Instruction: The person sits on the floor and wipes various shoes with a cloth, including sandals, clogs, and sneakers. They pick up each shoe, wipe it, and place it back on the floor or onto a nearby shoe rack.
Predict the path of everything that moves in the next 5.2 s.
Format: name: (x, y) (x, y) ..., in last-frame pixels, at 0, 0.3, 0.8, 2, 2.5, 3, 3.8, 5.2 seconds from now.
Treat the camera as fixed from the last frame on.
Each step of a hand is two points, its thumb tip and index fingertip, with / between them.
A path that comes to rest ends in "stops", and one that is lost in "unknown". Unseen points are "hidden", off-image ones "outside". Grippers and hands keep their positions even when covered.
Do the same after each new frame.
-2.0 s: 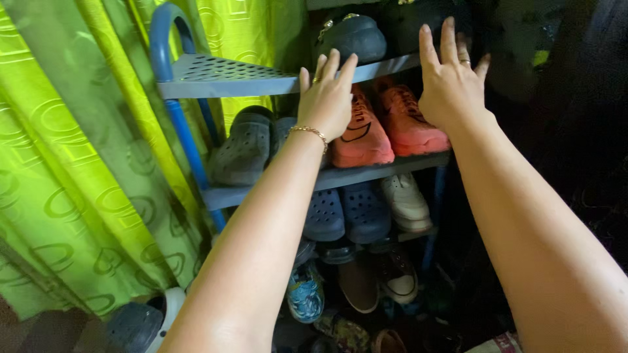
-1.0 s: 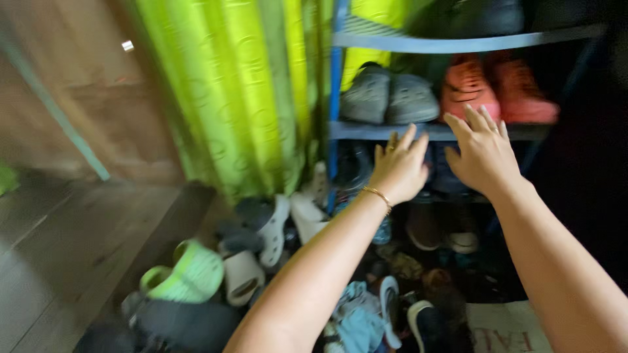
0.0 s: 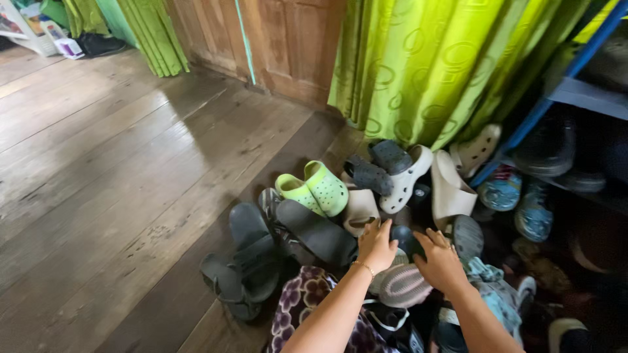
dark gray Porto slide sandal: (254, 250) (254, 250) (254, 250) (254, 250) (254, 250) (254, 250) (282, 216) (304, 221)
black slide sandal with buckle strap: (316, 233) (316, 233) (308, 230) (425, 252) (433, 263) (425, 260) stops
left hand: (396, 242)/(389, 219) (363, 234)/(359, 221) (354, 226)/(349, 214) (421, 272)/(406, 241) (416, 289)/(413, 254) (401, 263)/(393, 234) (298, 226)/(295, 221) (272, 245)/(272, 238)
right hand: (416, 258)/(417, 230) (386, 253)/(387, 231) (342, 255)/(350, 231) (418, 306)/(414, 282) (475, 310)/(485, 285) (431, 282)/(437, 260) (337, 244)/(345, 225) (334, 243)/(337, 231)

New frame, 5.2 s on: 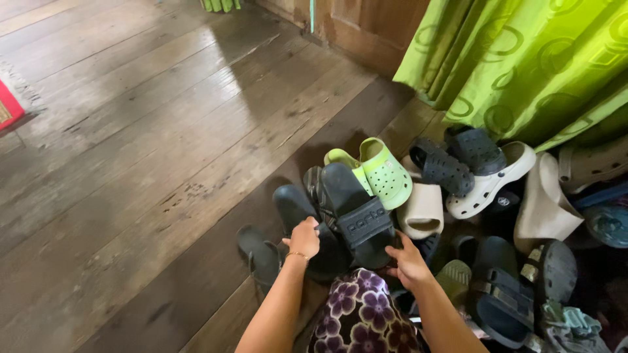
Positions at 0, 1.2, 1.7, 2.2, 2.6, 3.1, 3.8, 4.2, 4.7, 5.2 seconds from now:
dark gray Porto slide sandal: (359, 216) outside outside outside outside outside outside outside outside outside
dark gray Porto slide sandal: (306, 227) (617, 320) (603, 314) (589, 308) (579, 304) stops
light blue cloth: (572, 329) (572, 329) outside outside outside outside outside outside outside outside
left hand: (316, 232)/(316, 224) (606, 330)/(600, 309) (570, 349)/(561, 322) (549, 343)/(536, 308) (533, 334)/(540, 316) outside/(535, 316) outside/(543, 322) outside/(553, 328) outside/(546, 329) (570, 352)/(579, 337)
right hand: (388, 246)/(392, 231) outside outside outside outside outside outside outside/(612, 334) outside outside

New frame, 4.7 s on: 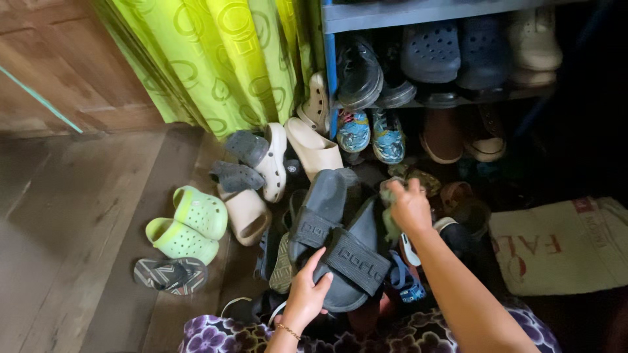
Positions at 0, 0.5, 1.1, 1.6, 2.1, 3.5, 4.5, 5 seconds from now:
dark gray Porto slide sandal: (357, 257) (350, 264) (350, 243) (343, 232) (341, 238) (355, 238) (344, 244) (333, 238)
light blue cloth: (394, 204) (413, 260) (374, 253) (366, 254) (365, 253) (379, 294) (426, 252) (346, 252)
left hand: (331, 275)/(325, 248) (321, 262)/(328, 243) (341, 204)/(330, 202) (344, 201)/(337, 206) (337, 207)/(332, 215) (320, 229)/(341, 221) (330, 242)/(330, 248) (324, 247)/(320, 223)
right hand: (395, 205)/(386, 188) (412, 248)/(398, 231) (373, 269)/(367, 242) (374, 273)/(365, 248) (380, 273)/(368, 256) (384, 295)/(372, 280) (437, 252)/(414, 236) (359, 253)/(349, 229)

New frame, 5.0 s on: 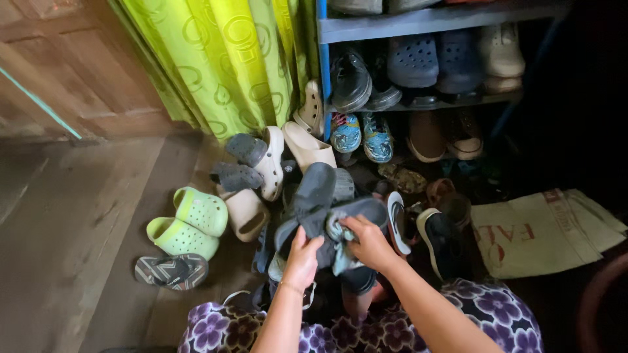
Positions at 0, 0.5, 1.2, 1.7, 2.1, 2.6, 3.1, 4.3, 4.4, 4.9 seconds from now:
dark gray Porto slide sandal: (329, 230) (327, 238) (337, 216) (332, 213) (339, 220) (324, 212) (421, 186) (465, 135) (467, 134) (472, 138)
light blue cloth: (341, 240) (388, 195) (403, 219) (365, 233) (347, 242) (348, 255) (388, 255) stops
left hand: (322, 238)/(317, 218) (318, 243)/(314, 226) (314, 228)/(321, 223) (317, 227)/(312, 218) (320, 254)/(310, 242) (298, 241)/(295, 235) (386, 212)/(393, 213) (457, 158)/(455, 154) (458, 157)/(457, 151) (416, 182)/(415, 176)
right hand: (352, 242)/(343, 221) (390, 202)/(395, 185) (405, 221)/(412, 203) (371, 244)/(374, 222) (357, 257)/(346, 227) (356, 264)/(353, 247) (449, 209)/(439, 206) (471, 156)/(481, 149) (471, 159)/(484, 150) (438, 178)/(439, 171)

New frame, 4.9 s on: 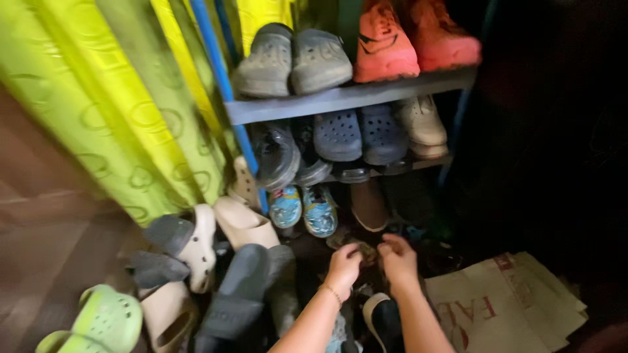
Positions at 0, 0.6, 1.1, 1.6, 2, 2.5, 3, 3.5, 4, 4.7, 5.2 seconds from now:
dark gray Porto slide sandal: (235, 299) (244, 312) (262, 310) (299, 352) (293, 329) (287, 297) (278, 323) (288, 339) (309, 309) (306, 340) (307, 350)
light blue cloth: (339, 335) (344, 316) (342, 322) (331, 310) (351, 293) outside (348, 302) (322, 304) (323, 309) (345, 291) (352, 278)
left hand: (359, 253)/(359, 245) (226, 339)/(207, 319) (222, 352)/(213, 335) outside/(260, 340) outside/(247, 338) (255, 337)/(258, 325) (250, 345)/(247, 320) outside/(252, 339) (243, 343)/(246, 315) outside/(303, 295) outside/(312, 297)
right hand: (382, 247)/(383, 238) (302, 339)/(302, 319) (338, 323)/(337, 299) (319, 330)/(302, 310) (349, 296)/(351, 280) outside (346, 302)/(334, 286) (311, 307)/(313, 300) (254, 343)/(253, 326) (323, 301)/(331, 286) (347, 284)/(354, 274)

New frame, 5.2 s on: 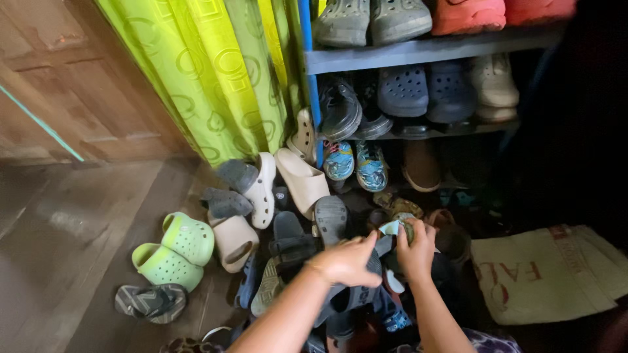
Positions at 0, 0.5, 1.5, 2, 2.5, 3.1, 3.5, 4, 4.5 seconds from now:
dark gray Porto slide sandal: (355, 279) (349, 272) (371, 213) (434, 172) (427, 168) (424, 160) (423, 157) (456, 154) (455, 154)
light blue cloth: (394, 232) (385, 218) (379, 285) (379, 285) (379, 285) (379, 285) (379, 285) (379, 285) hidden
left hand: (371, 284)/(369, 233) (351, 234)/(340, 219) (341, 184)/(340, 182) (425, 202)/(406, 177) (430, 202)/(435, 165) (419, 198)/(430, 160) (416, 193)/(429, 159) (448, 181)/(457, 160) (436, 180)/(449, 156)
right hand: (400, 228)/(408, 220) (393, 226)/(400, 216) (414, 245)/(409, 236) (449, 203)/(449, 199) (440, 204)/(453, 187) (440, 180)/(451, 160) (442, 183)/(451, 156) (474, 176)/(483, 159) (466, 181)/(464, 150)

